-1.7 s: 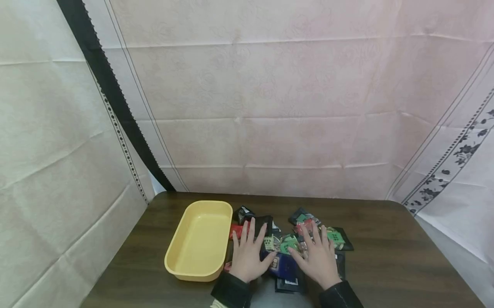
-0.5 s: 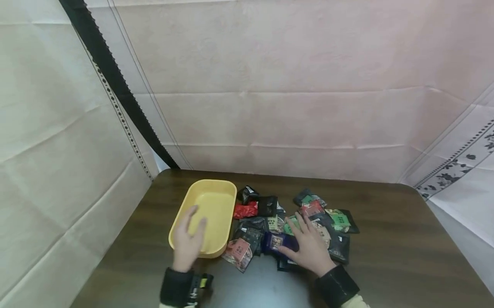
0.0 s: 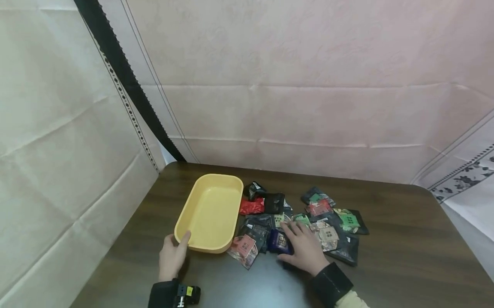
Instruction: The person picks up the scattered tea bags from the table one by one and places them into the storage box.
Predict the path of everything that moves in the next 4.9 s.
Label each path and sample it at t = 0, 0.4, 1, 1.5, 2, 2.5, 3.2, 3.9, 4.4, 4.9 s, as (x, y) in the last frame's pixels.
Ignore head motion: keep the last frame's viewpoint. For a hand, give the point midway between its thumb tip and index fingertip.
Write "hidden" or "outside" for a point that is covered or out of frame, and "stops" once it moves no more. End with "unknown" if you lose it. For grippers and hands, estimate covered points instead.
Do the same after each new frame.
purple tea bag: (278, 242) (278, 240) (251, 211) (206, 217) (209, 234) stops
beige-label tea bag: (326, 234) (326, 234) (326, 234) (326, 234) (326, 234) (326, 234) (319, 231) (313, 213) (251, 202) (215, 209)
left hand: (178, 233) (184, 238) (187, 240) stops
right hand: (277, 240) (278, 239) (249, 213) (207, 218) (211, 218) (283, 218) (315, 233) (313, 216) (255, 203) (217, 211)

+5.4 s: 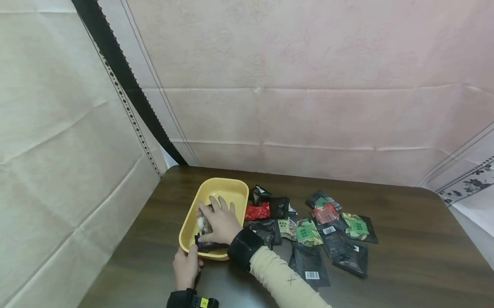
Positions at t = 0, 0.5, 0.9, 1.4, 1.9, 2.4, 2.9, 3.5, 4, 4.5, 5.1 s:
green-label tea bag: (359, 228) (359, 228) (359, 228) (359, 228) (356, 225) (356, 226) (359, 219) (330, 203) (294, 199) (248, 200) (209, 222)
right hand: (199, 220) (218, 216) (255, 212) (320, 214) (349, 223) (348, 226) (356, 223) (328, 208) (292, 201) (247, 205) (201, 220)

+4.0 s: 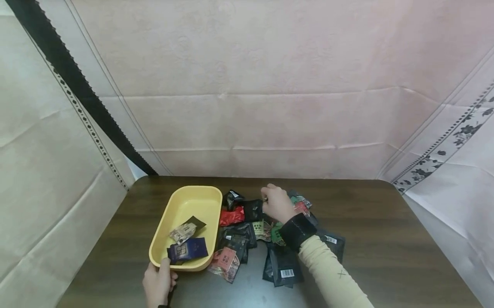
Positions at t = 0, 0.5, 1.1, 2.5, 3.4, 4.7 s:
green-label tea bag: (265, 200) (217, 205) (175, 232) (185, 229) stops
small crumpled black tea bag: (233, 198) (233, 198) (233, 198) (226, 202) (202, 200) (201, 204)
right hand: (264, 202) (220, 210) (171, 230) (224, 203) (205, 199) (224, 203)

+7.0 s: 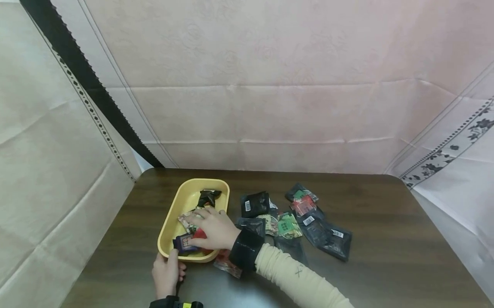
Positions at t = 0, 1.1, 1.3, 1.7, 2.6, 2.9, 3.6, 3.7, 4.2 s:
black barcode tea bag: (337, 242) (337, 242) (337, 242) (336, 240) (334, 228) (320, 217) (258, 208) (246, 205) (194, 208)
right hand: (187, 230) (307, 217) (325, 232) (327, 238) (333, 227) (317, 221) (257, 206) (249, 206) (197, 214)

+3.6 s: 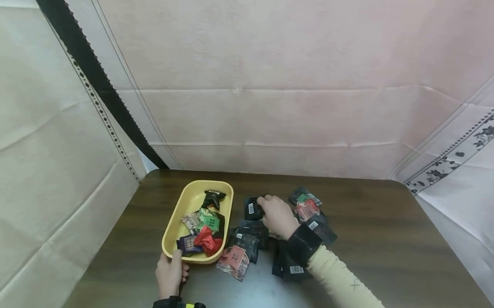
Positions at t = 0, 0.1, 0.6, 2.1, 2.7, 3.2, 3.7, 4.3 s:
black barcode tea bag: (261, 210) (249, 208) (197, 210) (188, 226) stops
black barcode tea bag: (320, 231) (320, 231) (320, 231) (320, 231) (315, 231) (311, 228) (311, 227) (290, 214)
right hand: (260, 209) (252, 208) (201, 215) (273, 219) (304, 230) (307, 231) (310, 231) (289, 219)

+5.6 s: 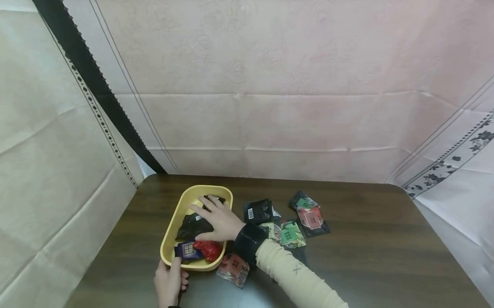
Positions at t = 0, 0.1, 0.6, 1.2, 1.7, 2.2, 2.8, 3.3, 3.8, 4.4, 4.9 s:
black barcode tea bag: (258, 211) (258, 211) (258, 211) (252, 213) (246, 206) (217, 211) (203, 223) stops
black tea bag with pink-red label: (311, 219) (311, 219) (311, 219) (311, 219) (311, 219) (311, 219) (311, 219) (311, 219) (304, 218) (290, 225) (290, 225)
right hand: (192, 222) (198, 218) (243, 210) (248, 208) (242, 203) (210, 209) (199, 222) (244, 211) (295, 215) (304, 221) (311, 215)

